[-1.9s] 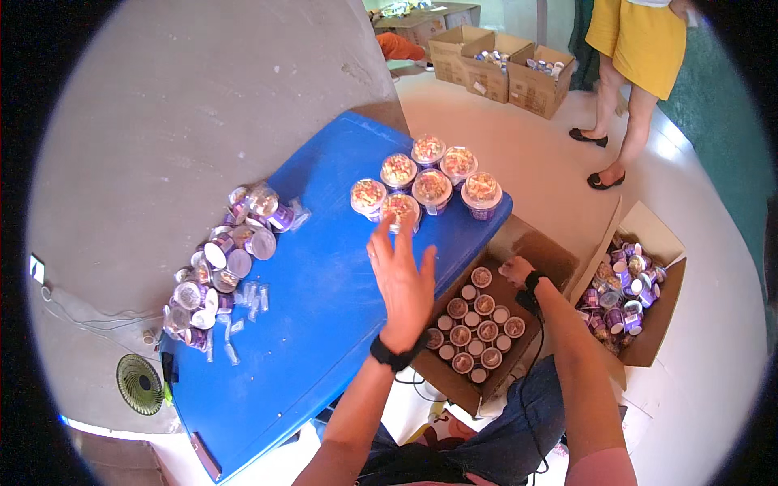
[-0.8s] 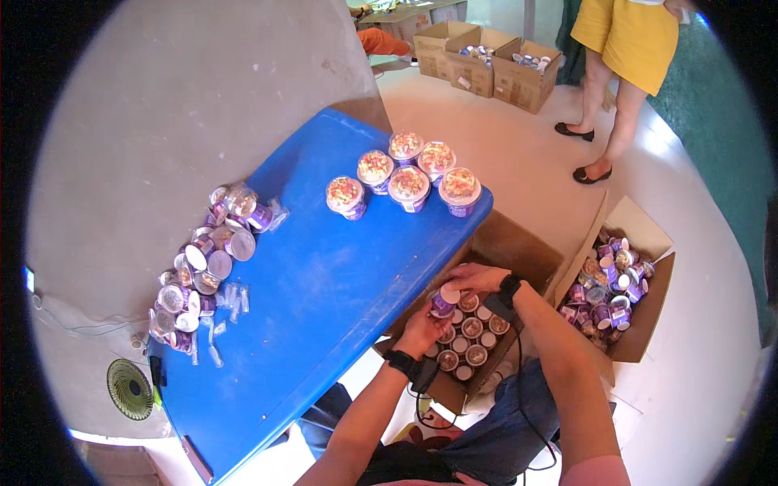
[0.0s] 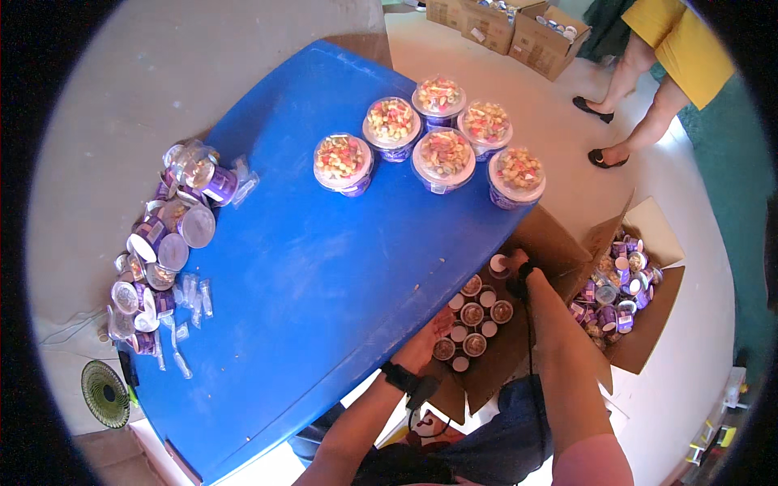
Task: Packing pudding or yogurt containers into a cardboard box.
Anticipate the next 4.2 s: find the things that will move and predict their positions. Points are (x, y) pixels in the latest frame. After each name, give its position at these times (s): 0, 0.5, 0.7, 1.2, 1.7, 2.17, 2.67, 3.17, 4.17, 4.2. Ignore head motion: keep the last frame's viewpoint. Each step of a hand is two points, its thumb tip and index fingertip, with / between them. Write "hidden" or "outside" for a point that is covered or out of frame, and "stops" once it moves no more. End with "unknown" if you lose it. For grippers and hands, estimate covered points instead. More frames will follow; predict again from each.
purple cup with clear domed lid: (343, 164) (343, 164) (343, 164) (351, 168) (446, 247) (462, 300) (473, 261) (517, 281) stops
purple cup with clear domed lid: (517, 177) (517, 177) (517, 177) (517, 177) (517, 177) (517, 177) (517, 177) (517, 177) (539, 172) (537, 170)
left hand: (437, 306)/(446, 303) (467, 317)/(474, 313) (469, 341)/(471, 333) (378, 174)/(324, 138) (460, 261)/(416, 191) (477, 310)/(442, 267) (461, 318)/(444, 287) (455, 330)/(444, 312) (525, 199)/(543, 160) (520, 194)/(540, 155)
right hand: (496, 263)/(508, 255) (518, 257)/(521, 246) (493, 257)/(502, 253) (503, 256)/(509, 258) (512, 253)/(515, 251) (462, 280)/(470, 287) (494, 257)/(499, 254) (517, 284)/(524, 278) (518, 260)/(524, 259) (518, 258)/(524, 257)

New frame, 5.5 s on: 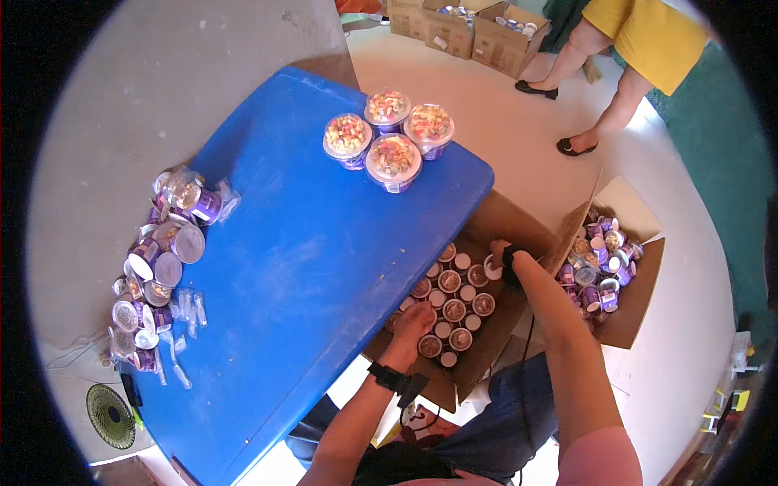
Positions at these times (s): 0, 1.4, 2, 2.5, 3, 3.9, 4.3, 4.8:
purple cup with clear domed lid: (494, 266) hidden (485, 290) stops
purple cup with clear domed lid: (394, 162) (394, 162) (394, 162) (394, 162) (380, 157) (433, 293) (441, 252) (442, 248)
left hand: (427, 307)/(431, 304) (417, 383)/(427, 362) (401, 390)/(400, 388) (452, 379)/(454, 355) (386, 182)/(381, 138) (409, 281)/(428, 276) (405, 286)/(415, 284) (414, 327)/(419, 324)
right hand: (493, 268)/(496, 258) (443, 261)/(442, 262) (461, 243)/(462, 248) (452, 244)/(458, 242) (448, 237)/(454, 235) (442, 288)/(431, 273) (438, 251)/(438, 250) (451, 253)/(457, 253)

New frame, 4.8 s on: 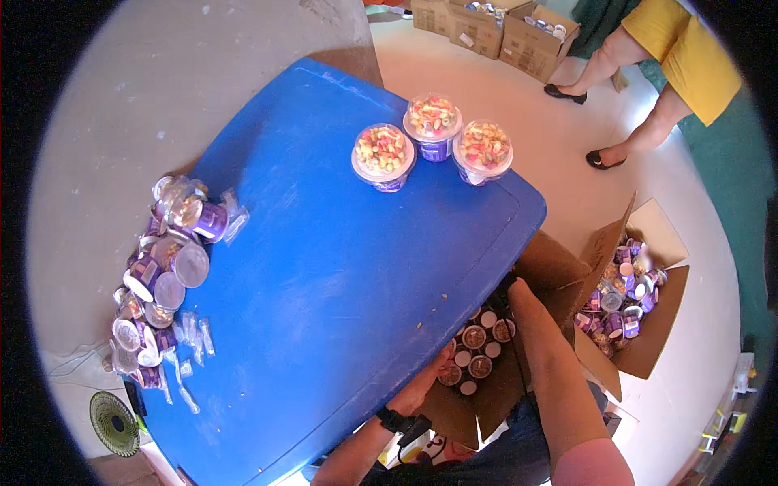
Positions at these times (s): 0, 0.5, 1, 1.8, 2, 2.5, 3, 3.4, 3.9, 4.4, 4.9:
purple cup with clear domed lid: (383, 157) (383, 157) (383, 157) (428, 183) (579, 374) (502, 321) (501, 274) (498, 276) (490, 269) stops
purple cup with clear domed lid: (483, 151) (483, 151) (483, 151) (483, 151) (483, 151) (483, 151) (483, 151) (483, 151) (483, 151) (483, 151) (506, 182)
left hand: (445, 352)/(449, 347) (433, 358)/(439, 354) (508, 362)/(507, 342) (416, 195)/(388, 143) (514, 344)/(523, 295) (476, 320)/(463, 280) (462, 341)/(452, 318) (456, 355)/(449, 336) (471, 370)/(465, 347) (509, 244)/(511, 204) (493, 181)/(497, 150)
right hand: (481, 264)/(486, 264) (471, 267)/(477, 264) (498, 265)/(509, 269) (506, 269)/(511, 267) (503, 269)/(503, 274) (481, 297)/(476, 297) (496, 270)/(500, 268) (497, 273)/(500, 276) (491, 264)/(494, 265) (498, 265)/(502, 265) (505, 262)/(510, 261)

